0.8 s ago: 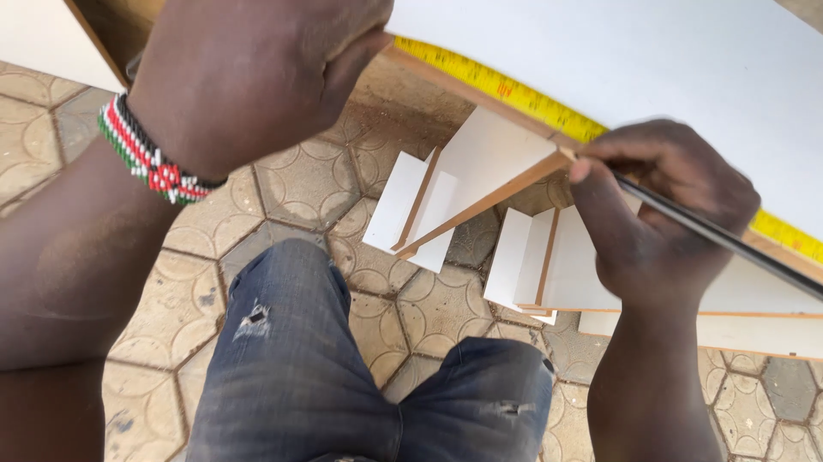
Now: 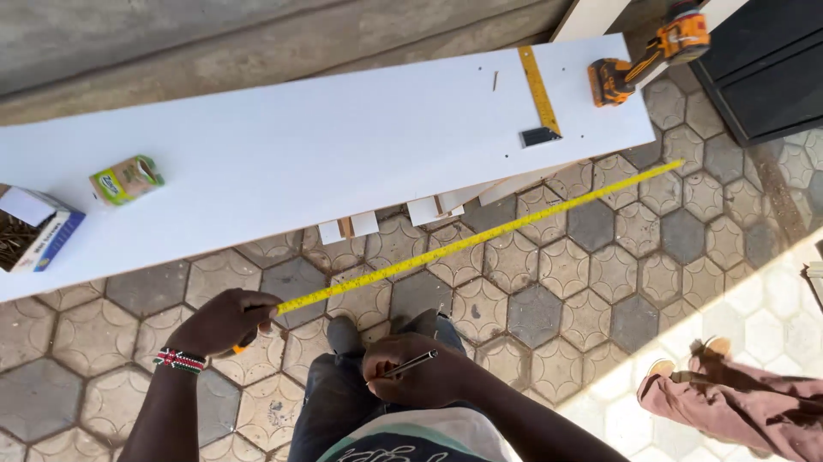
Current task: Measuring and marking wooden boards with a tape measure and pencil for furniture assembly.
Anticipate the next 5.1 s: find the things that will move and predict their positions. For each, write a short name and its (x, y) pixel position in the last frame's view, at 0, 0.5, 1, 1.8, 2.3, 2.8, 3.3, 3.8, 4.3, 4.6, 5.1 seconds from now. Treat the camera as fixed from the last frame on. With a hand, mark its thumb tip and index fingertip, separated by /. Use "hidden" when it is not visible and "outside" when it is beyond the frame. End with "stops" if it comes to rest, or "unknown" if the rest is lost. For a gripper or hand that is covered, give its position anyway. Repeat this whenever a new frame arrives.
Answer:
yellow tape measure with orange case: (444, 250) (412, 263) (418, 143) (431, 64) (431, 58) (433, 67) (407, 69) (400, 74) (382, 70) stops
black and silver pencil: (409, 366) (487, 260) (556, 96) (547, 65) (545, 63) (535, 76) (514, 87) (371, 76) (352, 82) stops
left hand: (272, 312)/(285, 313) (71, 336)/(47, 366) (128, 221)/(133, 243) (233, 83)/(234, 105) (241, 70)/(227, 95) (236, 78)/(235, 94) (245, 90)/(239, 101) (262, 106)/(237, 110) (265, 105)/(243, 108) (266, 104)/(245, 110) (267, 103)/(250, 111)
right hand: (375, 385)/(375, 385) (464, 265)/(439, 252) (519, 73)/(504, 75) (517, 40)/(505, 45) (515, 38)/(503, 44) (504, 54)/(493, 56) (497, 66)/(478, 76) (343, 78)/(344, 72) (327, 84)/(323, 79) stops

